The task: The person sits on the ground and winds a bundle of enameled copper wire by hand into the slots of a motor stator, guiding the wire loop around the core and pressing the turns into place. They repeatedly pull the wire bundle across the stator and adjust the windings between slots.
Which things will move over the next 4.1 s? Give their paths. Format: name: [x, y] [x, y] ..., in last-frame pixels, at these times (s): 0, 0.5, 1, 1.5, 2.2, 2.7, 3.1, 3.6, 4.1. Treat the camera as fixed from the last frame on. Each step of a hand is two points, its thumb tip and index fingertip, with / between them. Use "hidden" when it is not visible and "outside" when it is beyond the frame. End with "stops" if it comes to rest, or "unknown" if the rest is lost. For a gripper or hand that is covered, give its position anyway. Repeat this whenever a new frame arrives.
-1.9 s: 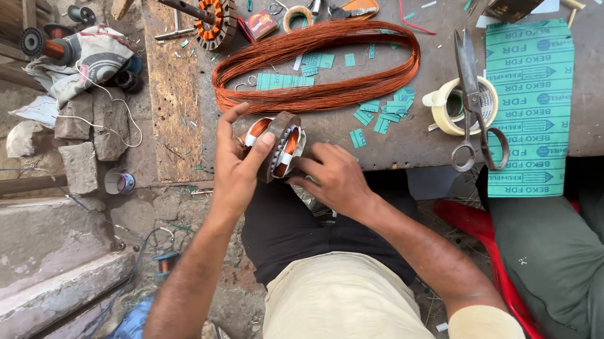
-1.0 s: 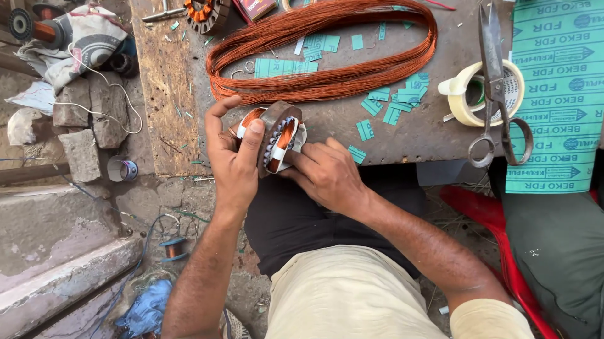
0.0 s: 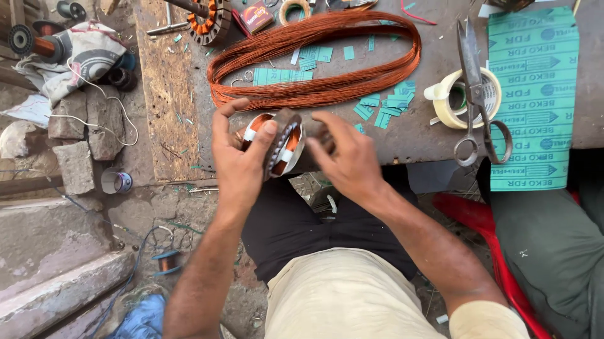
left hand: [270, 124]/[245, 100] [272, 129]/[252, 87] [293, 117]/[260, 87] [291, 110]/[263, 90] [298, 109]/[271, 91] [300, 110]/[274, 90] [301, 106]/[275, 86] [244, 101]/[260, 92] [278, 124]/[286, 101]
right hand: [310, 140]/[313, 117] [350, 168]/[351, 154] [338, 169]/[337, 160] [304, 152]/[302, 144] [312, 146]/[318, 119] [304, 131]/[306, 113] [307, 129]/[305, 106] [310, 132]/[304, 104] [307, 130]/[300, 104]

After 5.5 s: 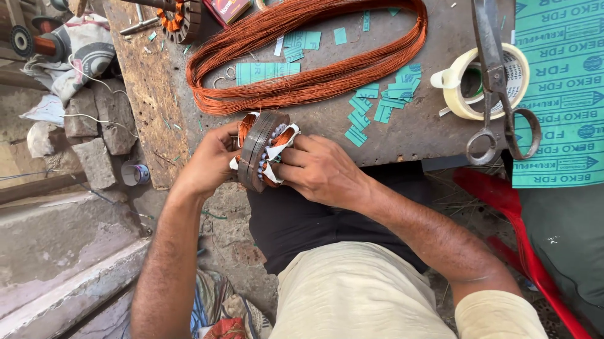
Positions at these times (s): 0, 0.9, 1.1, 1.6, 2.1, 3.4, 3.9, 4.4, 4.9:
motor stator with white-taped copper windings: [262, 150] [263, 149] [264, 149] [249, 163] stops
looped bundle of copper wire: [307, 54] [307, 54] [307, 54] [307, 54] [307, 54] hidden hidden hidden [374, 215]
left hand: [257, 150]/[263, 130] [256, 151]/[262, 129] [248, 145]/[256, 131] [199, 149]/[203, 138] [181, 155]/[185, 148] [192, 150]/[200, 146] [179, 155]/[191, 152] outside outside/[284, 313]
right hand: [286, 178]/[278, 172] [286, 180]/[281, 170] [294, 180]/[287, 162] [328, 167]/[328, 159] [409, 17]/[411, 7] unknown

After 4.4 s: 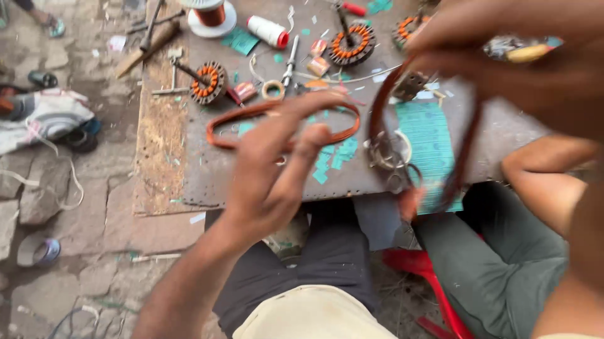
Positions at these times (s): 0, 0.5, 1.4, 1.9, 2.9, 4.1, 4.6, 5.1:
looped bundle of copper wire: hidden [370, 159] [345, 193] [344, 205] [328, 233] [329, 234] [327, 230] [335, 232]
left hand: [317, 127]/[334, 100] [341, 150]/[361, 141] [319, 195]/[325, 187] [326, 193]/[333, 183] [311, 232]/[323, 221] [314, 204]/[319, 202] [318, 214]/[323, 205] [321, 218]/[332, 218]

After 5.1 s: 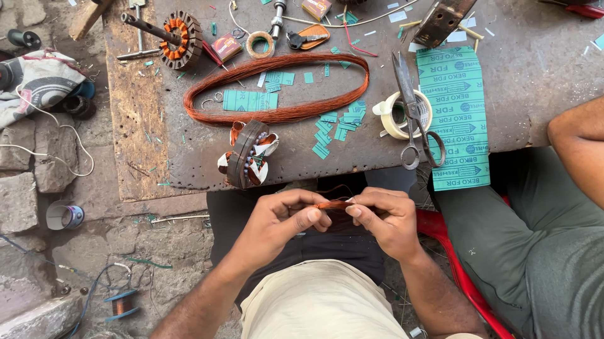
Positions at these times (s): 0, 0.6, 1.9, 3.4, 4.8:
looped bundle of copper wire: [337, 209] [356, 209] [361, 204] [335, 214] [349, 210]
left hand: [313, 209]/[326, 207] [328, 223]/[329, 239] [322, 255]/[322, 223] [314, 221]/[326, 218] [315, 221]/[319, 213]
right hand: [352, 208]/[348, 204] [344, 234]/[344, 213] [351, 232]/[362, 218] [372, 206]/[368, 203] [345, 222]/[345, 207]

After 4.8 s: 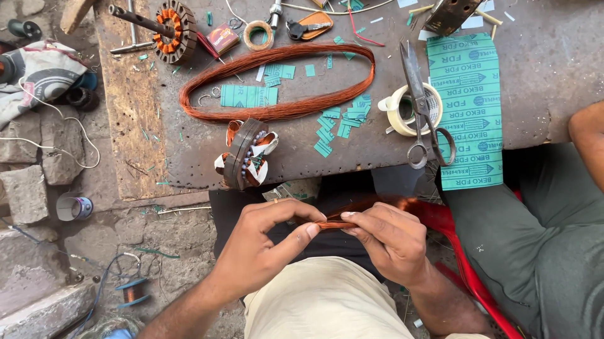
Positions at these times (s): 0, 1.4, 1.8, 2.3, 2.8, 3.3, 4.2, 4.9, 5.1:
looped bundle of copper wire: [351, 216] [337, 216] [335, 214] [334, 206] [342, 214] [326, 231] [323, 248] [252, 214] [286, 221]
left hand: [315, 229]/[319, 219] [315, 214]/[320, 206] [313, 211]/[316, 201] [295, 204]/[309, 184] [301, 210]/[324, 210] [309, 224]/[315, 236] [176, 249]/[190, 255] [102, 202]/[126, 217] [130, 201]/[144, 216]
right hand: [348, 227]/[347, 212] [353, 219]/[352, 204] [354, 212]/[351, 200] [360, 209]/[356, 197] [357, 199]/[353, 186] [340, 233]/[336, 212] [467, 254]/[453, 245] [421, 241]/[402, 213] [440, 234]/[432, 234]

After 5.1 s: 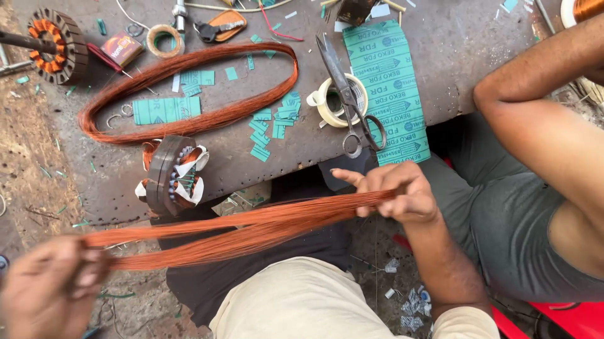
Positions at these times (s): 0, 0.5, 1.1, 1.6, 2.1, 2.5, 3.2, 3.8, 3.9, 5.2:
motor stator with white-taped copper windings: [173, 175] [173, 175] [173, 175] [173, 175] [173, 175] [173, 175] [173, 175] [194, 176] [196, 178] [195, 196]
looped bundle of copper wire: [241, 231] [284, 229] [285, 200] [274, 200] [258, 180] [261, 175] [307, 188] [247, 173] [236, 170] [286, 165]
left hand: [58, 251]/[81, 264] [97, 274]/[119, 269] [151, 203]/[173, 223] [236, 189]/[248, 213] [241, 195]/[250, 182] [233, 192]/[240, 181] [50, 160]/[60, 154] [171, 178]/[174, 169] [179, 177]/[183, 169] [187, 192]/[192, 173]
right hand: [387, 208]/[381, 209] [430, 192]/[415, 208] [406, 179]/[399, 192] [329, 230]/[324, 216] [263, 212]/[259, 203] [267, 205]/[265, 197] [301, 205]/[302, 196] [237, 188]/[237, 178] [227, 183]/[227, 174] [221, 182]/[220, 168]

